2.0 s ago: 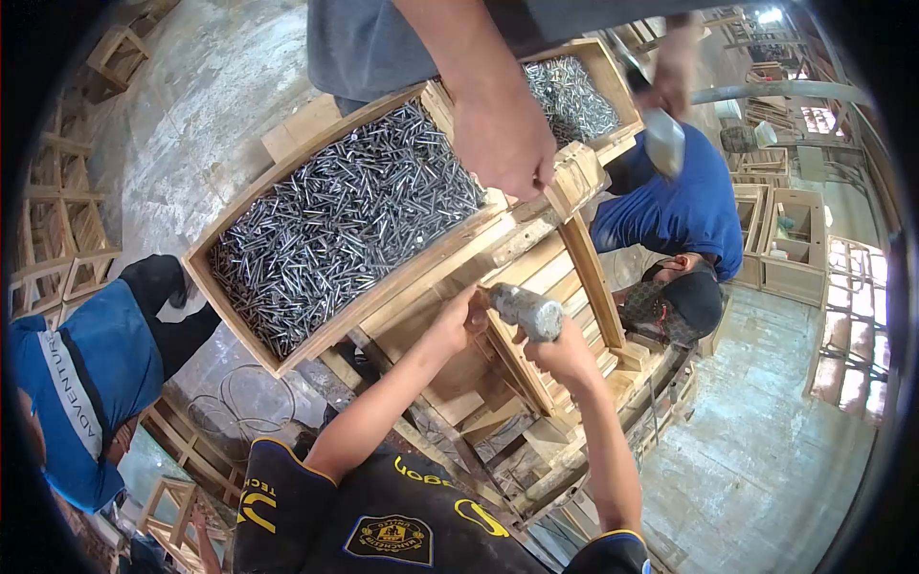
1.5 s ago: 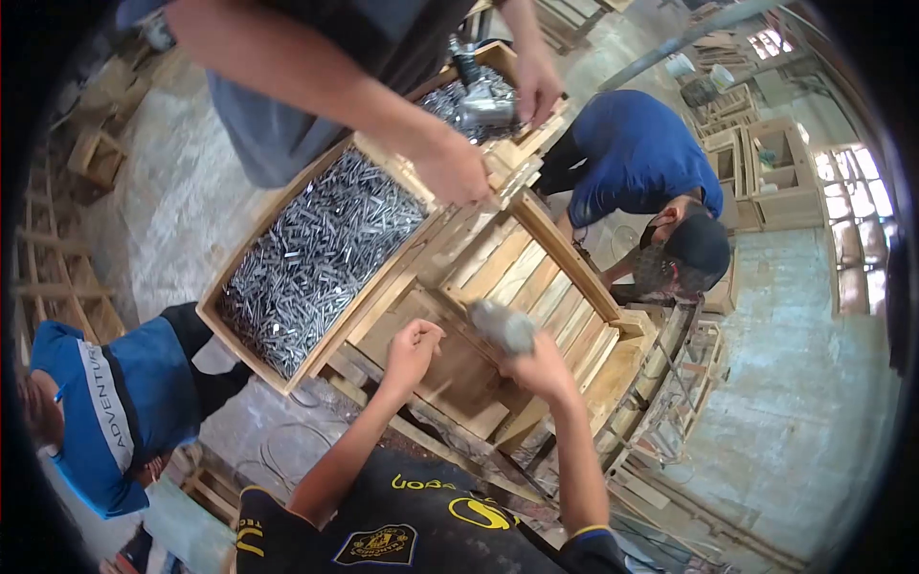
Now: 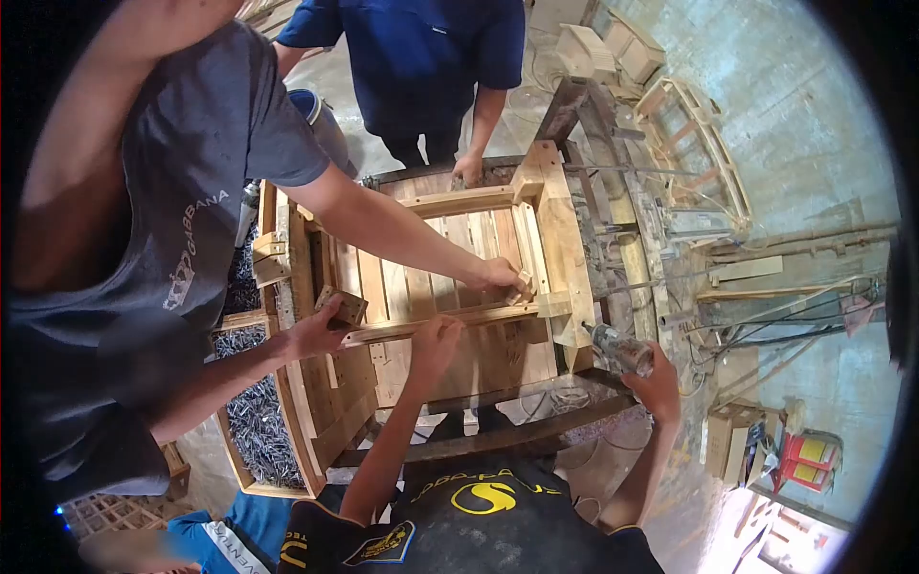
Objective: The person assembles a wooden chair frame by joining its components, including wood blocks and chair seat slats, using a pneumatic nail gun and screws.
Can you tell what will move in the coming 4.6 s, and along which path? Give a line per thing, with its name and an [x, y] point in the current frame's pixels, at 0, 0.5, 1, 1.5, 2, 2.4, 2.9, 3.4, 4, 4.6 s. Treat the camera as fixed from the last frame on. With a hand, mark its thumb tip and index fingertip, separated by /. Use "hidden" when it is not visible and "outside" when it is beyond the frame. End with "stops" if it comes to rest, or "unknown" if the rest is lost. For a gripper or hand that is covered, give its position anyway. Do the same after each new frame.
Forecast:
silver pneumatic screw gun: [622, 350] [620, 347] [620, 349] [622, 352] [623, 351] [620, 347] [620, 353] [620, 350] [596, 381] [562, 310]
left hand: [455, 325]/[457, 326] [358, 373]/[356, 371] [263, 288]/[253, 275] [347, 318]/[362, 319] [361, 340]/[358, 348] [258, 286]/[262, 292] [233, 348]/[246, 338] [260, 391]/[270, 391] [430, 373]/[439, 373] [506, 205]/[509, 217]
right hand: [627, 378]/[641, 347] [608, 373]/[611, 358] [610, 378]/[614, 363] [610, 378]/[613, 363] [608, 380]/[615, 363] [605, 371]/[612, 359] [608, 377]/[611, 367] [607, 377]/[612, 363] [580, 419]/[581, 392] [536, 339]/[540, 317]

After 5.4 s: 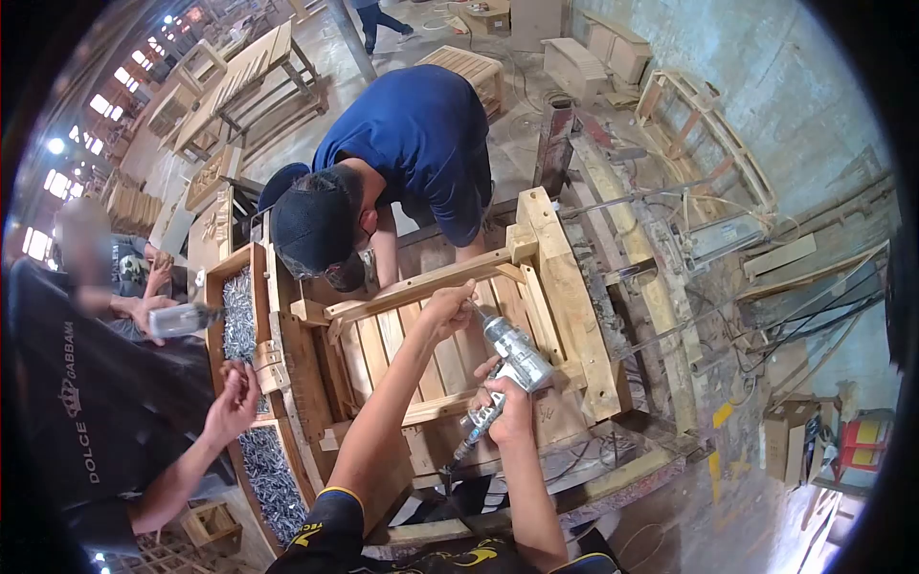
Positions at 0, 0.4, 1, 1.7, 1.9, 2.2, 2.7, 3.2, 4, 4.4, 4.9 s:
silver pneumatic screw gun: [517, 356] [525, 350] [529, 344] [527, 329] [525, 324] [526, 325] [491, 343] [525, 329] [531, 329] [529, 328] [527, 319]
left hand: [475, 279]/[474, 297] [496, 278]/[495, 296] [506, 276]/[513, 289] [465, 306]/[474, 313] [434, 336]/[442, 346] [425, 361]/[431, 373] [439, 321]/[447, 338] [444, 322]/[455, 331] [499, 299]/[503, 307] stops
right hand: [492, 385]/[494, 367] [499, 373]/[502, 360] [499, 358]/[506, 344] [500, 341]/[506, 330] [501, 335]/[507, 329] [503, 337]/[506, 325] [478, 378]/[472, 361] [509, 359]/[506, 337] [515, 338]/[508, 328] [512, 339]/[506, 326] [512, 330]/[505, 320]

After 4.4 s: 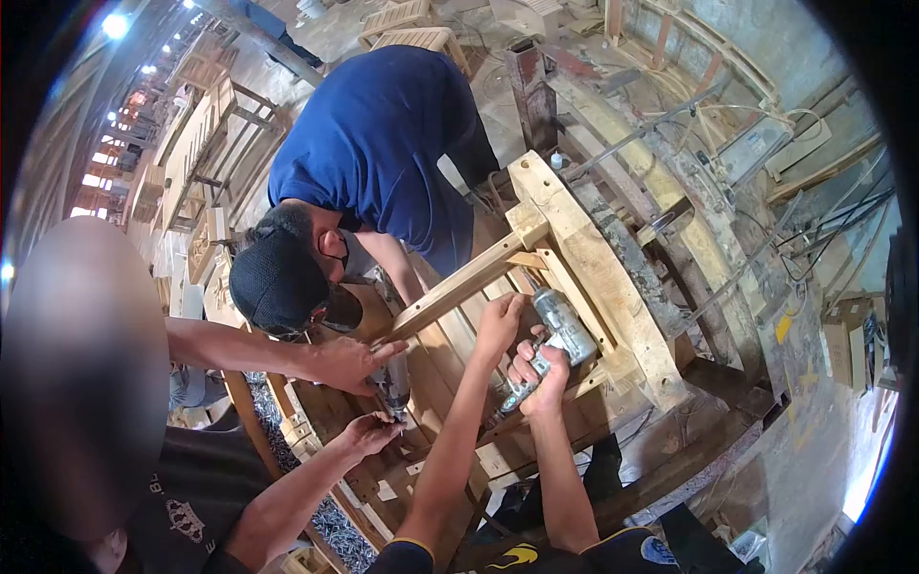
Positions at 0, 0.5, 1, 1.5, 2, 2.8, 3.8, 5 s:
silver pneumatic screw gun: [564, 327] [558, 317] [560, 319] [567, 328] [567, 327] [565, 331] [574, 426] [611, 444]
small wooden corner block: [527, 260] [527, 260] [527, 260] [529, 265] [530, 264] [529, 267] [546, 298] [547, 400]
left hand: [522, 295]/[528, 305] [525, 298]/[532, 309] [524, 298]/[531, 313] [511, 272]/[522, 282] [514, 263]/[526, 281] [514, 262]/[524, 279] [526, 293]/[531, 306] [527, 393]/[535, 380]
right hand: [547, 346]/[537, 331] [544, 335]/[535, 324] [543, 336]/[533, 324] [548, 346]/[536, 329] [546, 349]/[537, 328] [545, 353]/[536, 336] [558, 469]/[564, 464] [592, 481]/[590, 453]

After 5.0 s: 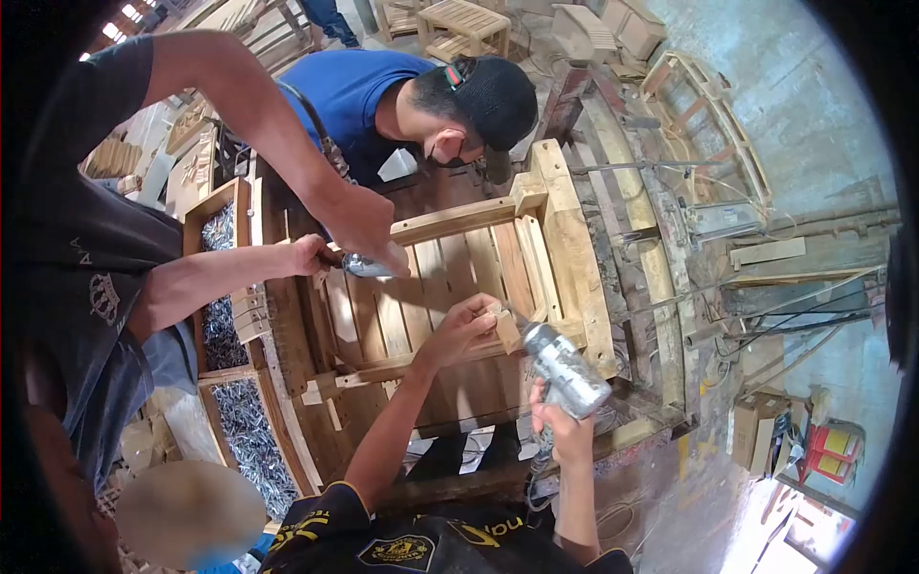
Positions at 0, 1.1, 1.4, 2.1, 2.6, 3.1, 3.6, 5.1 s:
silver pneumatic screw gun: [566, 370] [458, 326] [458, 326] [458, 326] [473, 309] [466, 333] [465, 336] [462, 305]
small wooden corner block: [507, 330] [469, 432] hidden hidden hidden hidden hidden [427, 411]
left hand: [494, 318]/[500, 312] [475, 404]/[481, 404] [471, 420]/[454, 403] [440, 410]/[450, 408] [453, 356]/[443, 344] [454, 364]/[447, 346] [446, 367]/[436, 348] [414, 390]/[425, 388]
right hand: [539, 407]/[541, 380] [482, 397]/[487, 397] [473, 398]/[481, 399] [476, 373]/[479, 357] [479, 317]/[480, 319] [475, 366]/[484, 340] [468, 369]/[478, 339] [466, 326]/[485, 310]

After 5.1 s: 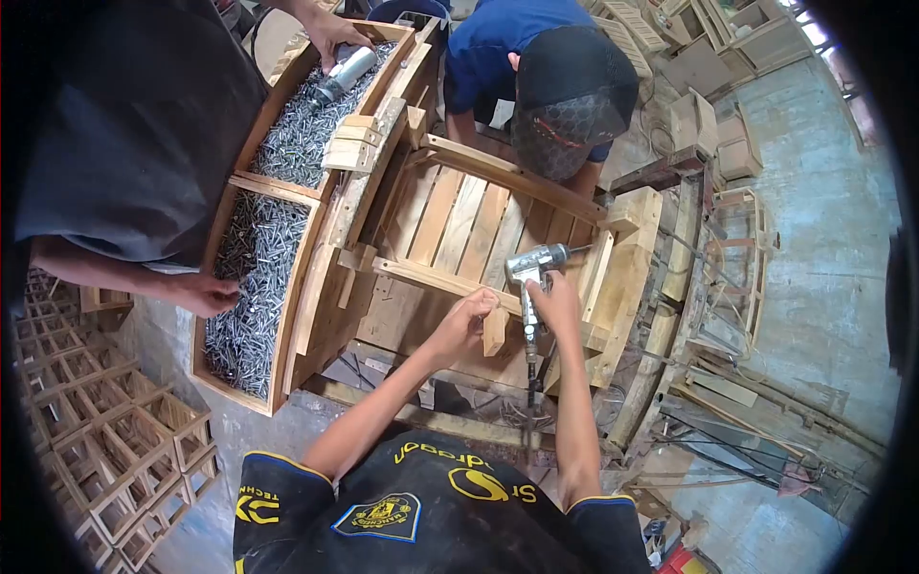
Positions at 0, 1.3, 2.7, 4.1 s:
silver pneumatic screw gun: [536, 264] [538, 256] [565, 361] [583, 357]
small wooden corner block: [494, 331] hidden [593, 234] [591, 227]
left hand: [488, 307]/[496, 311] [486, 226]/[499, 242] [589, 215]/[579, 225] [603, 231]/[587, 236]
right hand: [531, 282]/[547, 279] [535, 280]/[568, 265] [540, 385]/[566, 362] [564, 367]/[562, 365]

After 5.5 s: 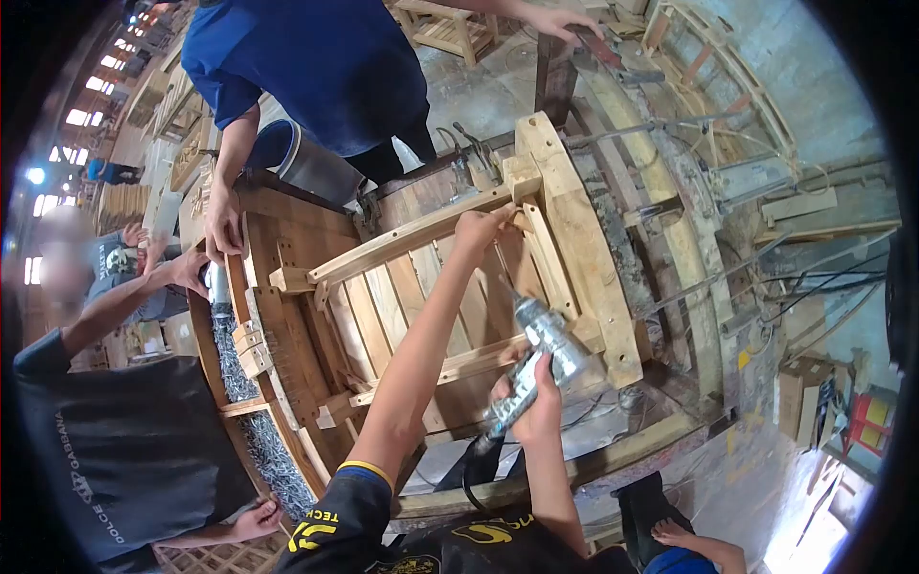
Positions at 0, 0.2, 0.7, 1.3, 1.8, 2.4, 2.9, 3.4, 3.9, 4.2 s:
silver pneumatic screw gun: [550, 340] [539, 319] [536, 288] [531, 281] [522, 283] [519, 282] [527, 280] [523, 275] [521, 289] [446, 315]
left hand: [512, 205]/[506, 226] [513, 209]/[504, 228] [511, 206]/[504, 221] [510, 205]/[503, 217] [504, 205]/[501, 223] [506, 205]/[497, 233] [505, 204]/[503, 225] [445, 250]/[452, 251] [415, 270]/[429, 277] [495, 218]/[481, 241]
right hand: [549, 354]/[523, 351] [535, 329]/[513, 324] [514, 298]/[514, 287] [510, 292]/[509, 282] [505, 294]/[504, 282] [502, 293]/[503, 283] [504, 293]/[506, 281] [507, 287]/[507, 274] [480, 322]/[492, 291] [467, 362]/[475, 314]

